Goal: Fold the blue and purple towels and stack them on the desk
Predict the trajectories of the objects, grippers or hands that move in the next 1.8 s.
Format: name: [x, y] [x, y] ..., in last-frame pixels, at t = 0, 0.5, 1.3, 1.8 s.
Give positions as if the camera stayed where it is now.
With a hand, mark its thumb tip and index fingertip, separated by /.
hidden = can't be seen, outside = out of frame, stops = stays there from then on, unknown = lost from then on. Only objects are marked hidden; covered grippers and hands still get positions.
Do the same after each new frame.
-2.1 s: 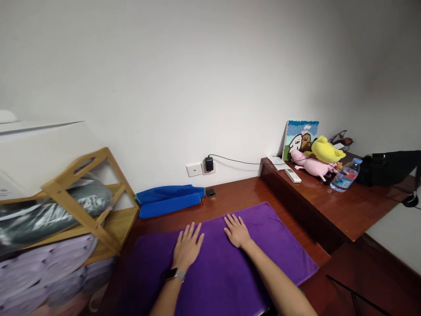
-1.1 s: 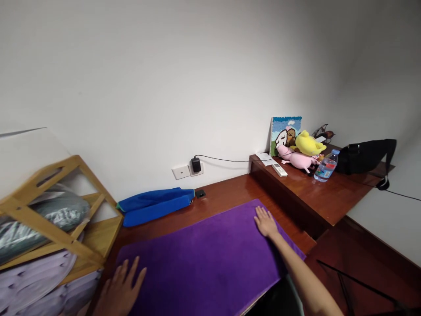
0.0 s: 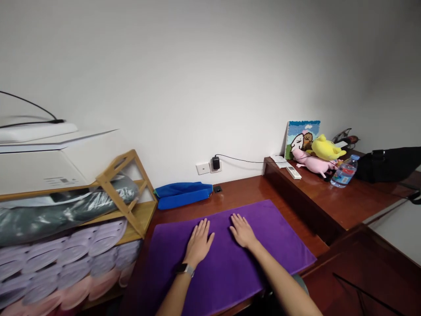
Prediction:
left hand: [211, 234]/[207, 222] [165, 237]/[163, 229] [163, 233]/[163, 224] [175, 267]/[175, 252]
right hand: [231, 227]/[232, 217] [273, 208]/[275, 202] [273, 205]/[275, 200] [253, 239]/[252, 228]

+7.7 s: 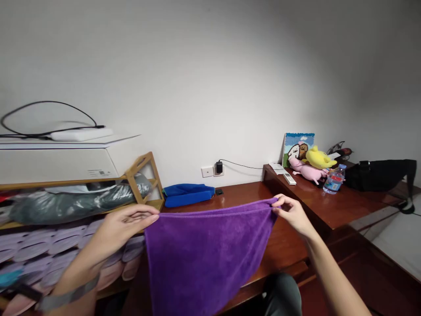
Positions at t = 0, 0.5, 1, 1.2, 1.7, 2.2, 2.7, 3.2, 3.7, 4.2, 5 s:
purple towel: [204, 255] [220, 246] stops
left hand: [157, 217]/[154, 214] [196, 227]/[198, 226] [198, 237]/[197, 226] [207, 227]/[207, 219] [211, 223]/[211, 214] [208, 222]/[207, 214] [193, 226]/[190, 219] [193, 246]/[191, 235] [195, 278]/[197, 261] [200, 277]/[196, 258] [196, 290]/[195, 270]
right hand: [272, 209]/[274, 209] [245, 213]/[245, 211] [242, 232]/[240, 223] [226, 225]/[225, 217] [224, 220]/[226, 211] [232, 212]/[233, 205] [230, 216]/[231, 209] [239, 226]/[240, 219] [252, 250]/[253, 237] [244, 260]/[245, 246] [242, 265]/[245, 249]

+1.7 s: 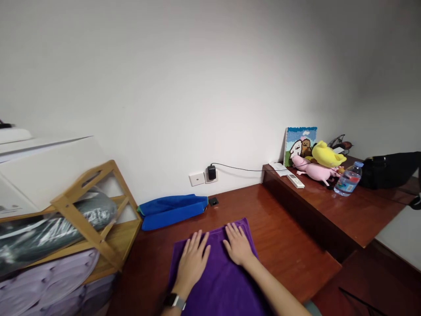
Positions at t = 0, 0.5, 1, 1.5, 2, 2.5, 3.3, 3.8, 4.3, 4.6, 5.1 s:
left hand: [206, 247]/[206, 233] [203, 244]/[200, 232] [183, 253]/[178, 241] [184, 284]/[180, 266] outside/[189, 307] outside/[189, 304] outside outside/[202, 311] [215, 286]/[215, 265] [185, 305]/[179, 284] [191, 259]/[186, 247]
right hand: [223, 240]/[224, 227] [232, 228]/[232, 218] [230, 233]/[230, 223] [242, 246]/[242, 235] [263, 279]/[262, 259] [255, 299]/[252, 275] [252, 306]/[253, 279] [241, 297]/[242, 272] [218, 277]/[218, 259] [241, 263]/[242, 247] [233, 242]/[234, 230]

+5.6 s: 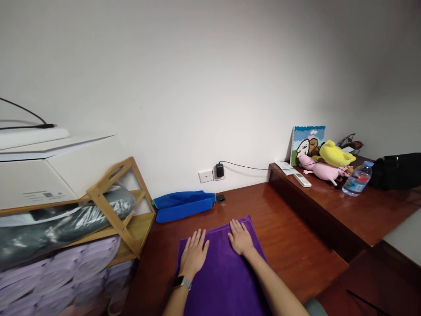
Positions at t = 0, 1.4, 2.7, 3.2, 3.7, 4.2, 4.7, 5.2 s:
left hand: [207, 241]/[204, 230] [193, 246]/[194, 233] [226, 307]/[223, 281] [216, 311]/[212, 284] outside/[190, 299] outside/[191, 289] [224, 293]/[221, 270] [218, 301]/[215, 276]
right hand: [229, 232]/[230, 221] [239, 228]/[239, 219] [236, 297]/[236, 272] [242, 290]/[242, 265] [263, 279]/[263, 259] [258, 274]/[257, 255] [233, 280]/[232, 259] [246, 279]/[245, 258]

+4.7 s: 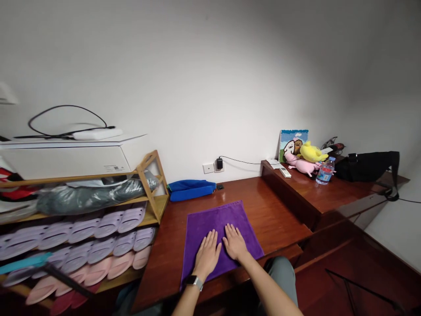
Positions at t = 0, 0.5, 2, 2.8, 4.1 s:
left hand: [218, 245]/[217, 233] [214, 250]/[212, 237] [209, 242]/[208, 232] [198, 238]/[196, 228] [210, 221]/[208, 213]
right hand: [224, 238]/[225, 227] [234, 237]/[235, 226] [231, 233]/[232, 223] [238, 223]/[241, 215] [226, 213]/[227, 205]

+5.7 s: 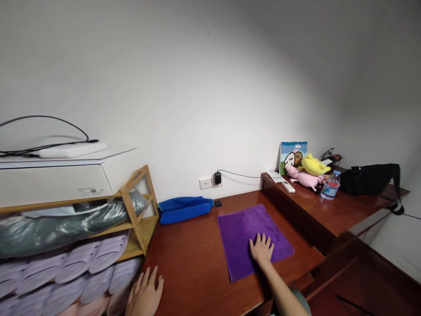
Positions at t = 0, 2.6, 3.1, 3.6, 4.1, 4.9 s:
purple towel: [253, 237] [259, 213] stops
blue towel: [186, 213] [186, 213] [182, 221] [180, 212] [178, 200] [188, 287]
left hand: [158, 282]/[155, 269] [156, 288]/[157, 275] [155, 291]/[156, 276] [156, 294]/[157, 277] [155, 291]/[156, 275] [173, 253]/[174, 231]
right hand: [253, 240]/[259, 233] [223, 216]/[221, 212] [197, 227]/[196, 218] unknown

